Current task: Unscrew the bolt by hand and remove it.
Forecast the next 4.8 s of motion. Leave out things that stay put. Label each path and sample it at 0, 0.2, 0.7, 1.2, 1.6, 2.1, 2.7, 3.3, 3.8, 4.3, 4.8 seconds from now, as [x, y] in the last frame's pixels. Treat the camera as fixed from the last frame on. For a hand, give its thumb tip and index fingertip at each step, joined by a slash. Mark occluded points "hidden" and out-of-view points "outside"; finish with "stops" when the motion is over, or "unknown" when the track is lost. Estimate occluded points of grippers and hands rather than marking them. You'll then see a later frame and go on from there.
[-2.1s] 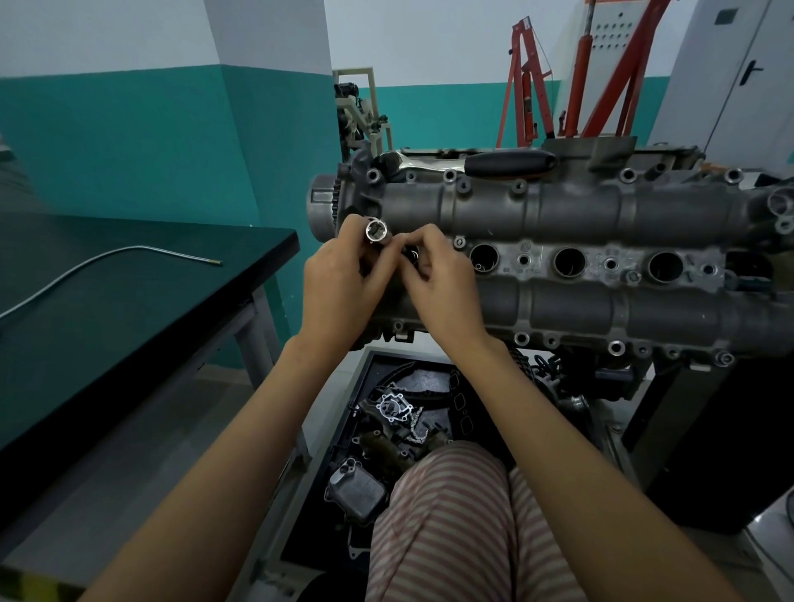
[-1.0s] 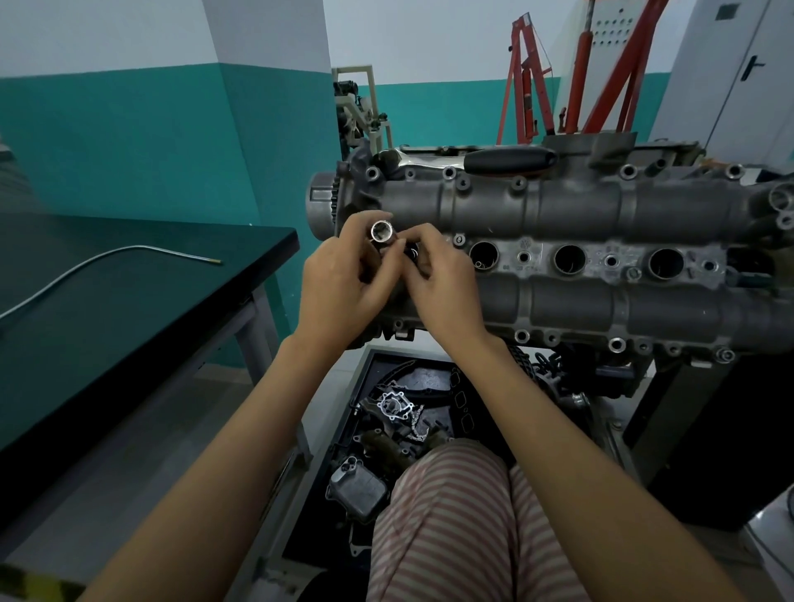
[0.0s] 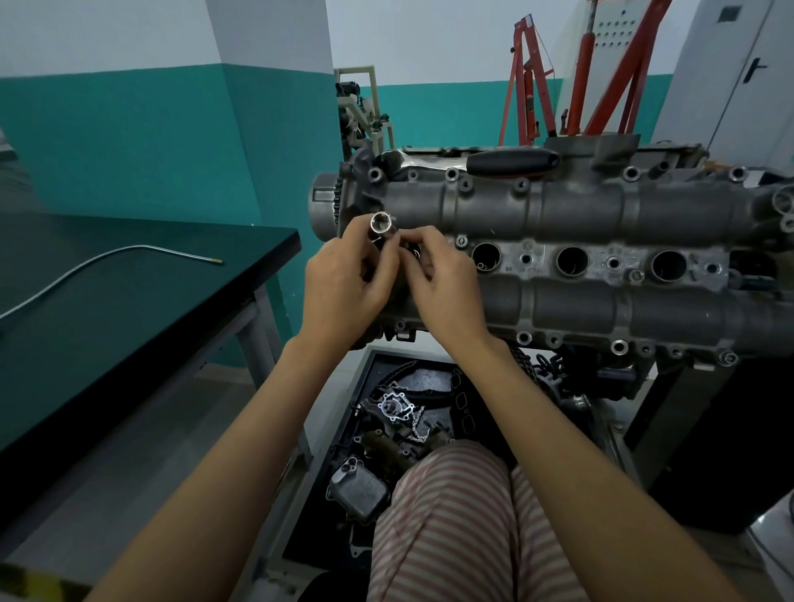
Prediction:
left hand: [391, 232]/[383, 230] [398, 230]/[375, 243] [401, 229]/[376, 242] [401, 228]/[378, 244] [397, 230]/[386, 235] [393, 238]/[394, 224] [405, 235]/[410, 229] [403, 233]/[393, 224] [407, 232]/[392, 224] [414, 232]/[388, 230] [408, 227]/[387, 228]
right hand: [401, 243]/[399, 236] [396, 246]/[406, 225] [395, 250]/[403, 230] [399, 247]/[401, 217] [403, 245]/[395, 222] [403, 243]/[396, 231] [400, 248]/[398, 241] stops

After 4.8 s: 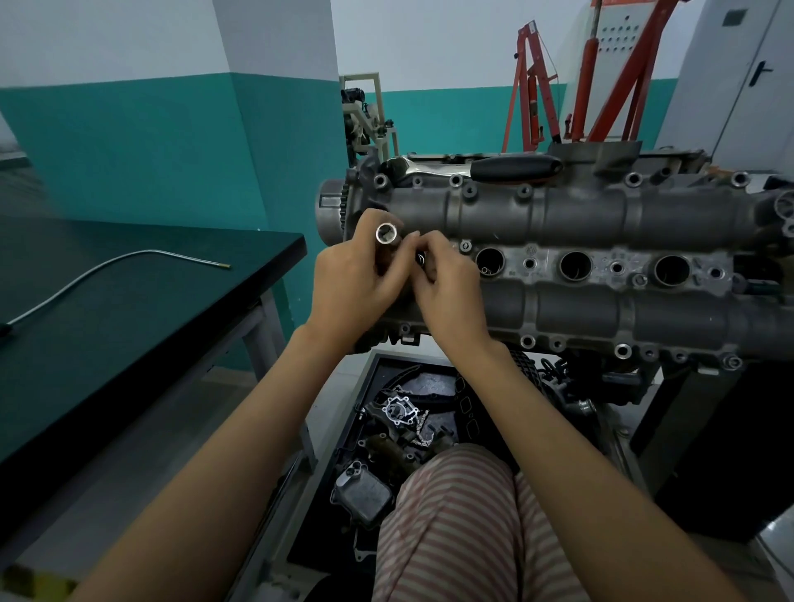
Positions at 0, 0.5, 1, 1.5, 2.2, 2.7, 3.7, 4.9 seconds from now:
left hand: [413, 232]/[392, 233] [412, 235]/[389, 232] [408, 236]/[394, 225] [408, 237]/[396, 221] [410, 232]/[379, 241] [412, 234]/[378, 245] [414, 235]/[379, 248] [405, 232]/[389, 235]
right hand: [406, 254]/[406, 251] [411, 248]/[403, 236] [410, 249]/[406, 247] [410, 248]/[404, 237] [404, 254]/[410, 229] [400, 256]/[406, 238] [401, 257]/[409, 238] [410, 250]/[404, 225]

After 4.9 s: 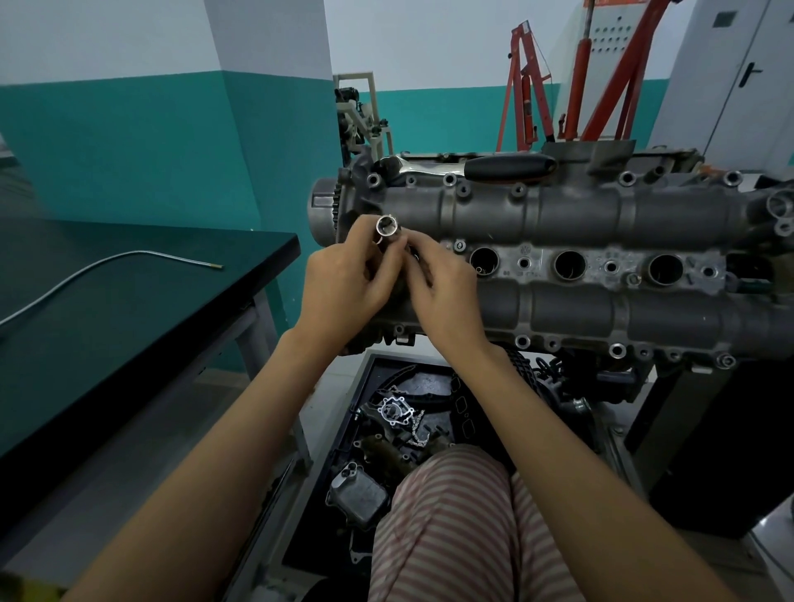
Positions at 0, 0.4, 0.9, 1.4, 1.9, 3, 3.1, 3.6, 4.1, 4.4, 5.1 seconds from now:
left hand: [398, 232]/[382, 235] [397, 236]/[383, 229] [395, 233]/[379, 235] [399, 234]/[379, 238] [400, 231]/[377, 243] [406, 241]/[392, 226] [418, 232]/[383, 230] [396, 242]/[389, 228] [400, 239]/[391, 230] [416, 239]/[388, 242] [409, 248]/[400, 195]
right hand: [403, 250]/[398, 225] [404, 248]/[398, 235] [402, 248]/[397, 231] [404, 248]/[399, 236] [404, 249]/[396, 223] [391, 256]/[405, 238] [390, 256]/[404, 243] [397, 255]/[401, 240] [405, 249]/[397, 239] [396, 256]/[400, 240] [405, 254]/[391, 237]

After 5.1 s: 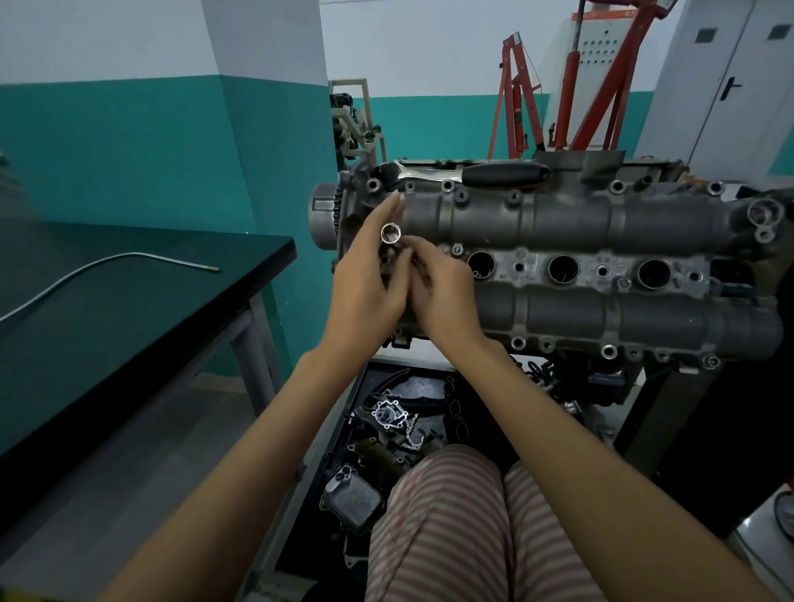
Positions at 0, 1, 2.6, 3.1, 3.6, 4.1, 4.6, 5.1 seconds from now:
chrome socket extension bar with socket: [393, 240] [390, 239] hidden hidden [368, 269] [362, 249] [329, 275] [354, 278]
left hand: [409, 251]/[400, 200] [377, 182]/[401, 173] [390, 240]/[388, 250] unknown
right hand: [404, 258]/[391, 241] [401, 243]/[407, 208] [477, 253]/[460, 244] [469, 243]/[452, 234] [424, 250]/[417, 247] [412, 242]/[400, 231] [447, 230]/[439, 230] [438, 250]/[426, 260]

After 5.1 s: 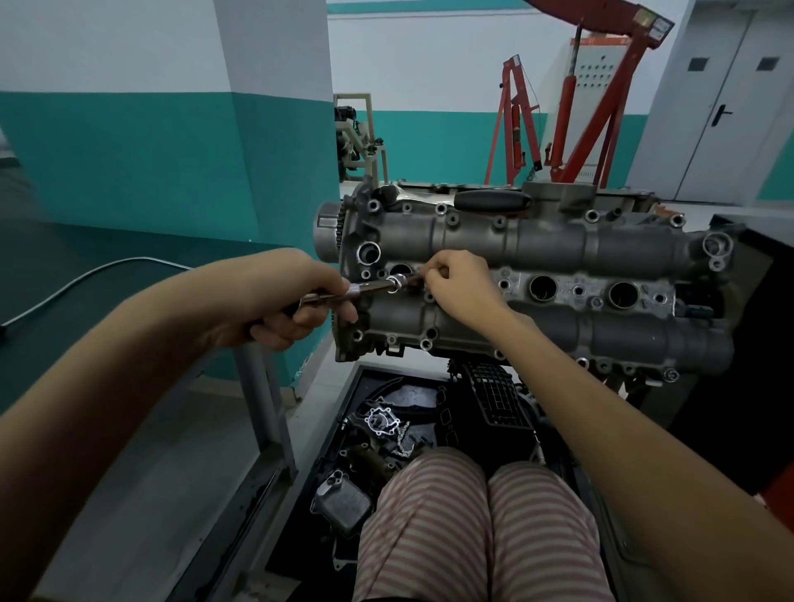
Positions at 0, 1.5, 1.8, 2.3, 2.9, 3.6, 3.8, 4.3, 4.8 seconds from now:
chrome socket extension bar with socket: [354, 290] [403, 274] [402, 274] [397, 272] [398, 271] [400, 270] [391, 258] [401, 272] [398, 272]
left hand: [347, 287]/[355, 324] [387, 260]/[388, 244] [392, 233]/[371, 257] [398, 230]/[361, 254] [409, 251]/[357, 246] [381, 235]/[363, 245] [423, 249]/[360, 238] [409, 250]/[385, 241] [396, 232]/[363, 254]
right hand: [431, 266]/[420, 275] [393, 284]/[410, 264] [382, 279]/[401, 274] [378, 279]/[399, 269] [379, 278]/[395, 273] [375, 283]/[400, 256] stops

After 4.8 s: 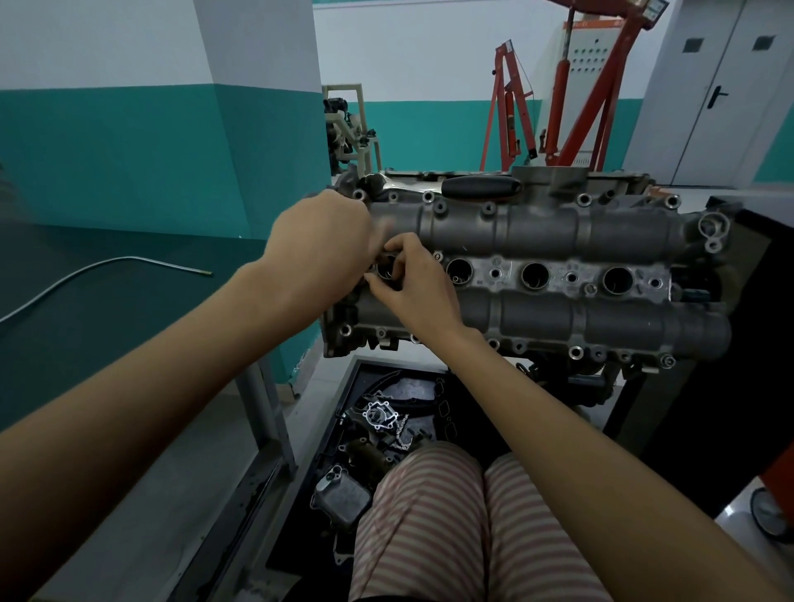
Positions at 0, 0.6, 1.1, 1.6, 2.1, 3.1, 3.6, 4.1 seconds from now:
chrome socket extension bar with socket: [383, 263] [387, 266] [360, 256] [312, 262] [316, 265] [345, 237] [369, 244] [371, 256]
left hand: [380, 222]/[345, 245] [373, 262]/[377, 275] [348, 247]/[350, 263] [287, 255]/[294, 289] [296, 258]/[297, 295] [325, 225]/[325, 249] [360, 220]/[347, 251] [361, 234]/[343, 255]
right hand: [367, 274]/[385, 247] [434, 259]/[426, 232] [437, 259]/[418, 244] [414, 252]/[405, 273] [428, 252]/[407, 261] [429, 248]/[408, 265] [423, 250]/[405, 262] [421, 249]/[405, 264]

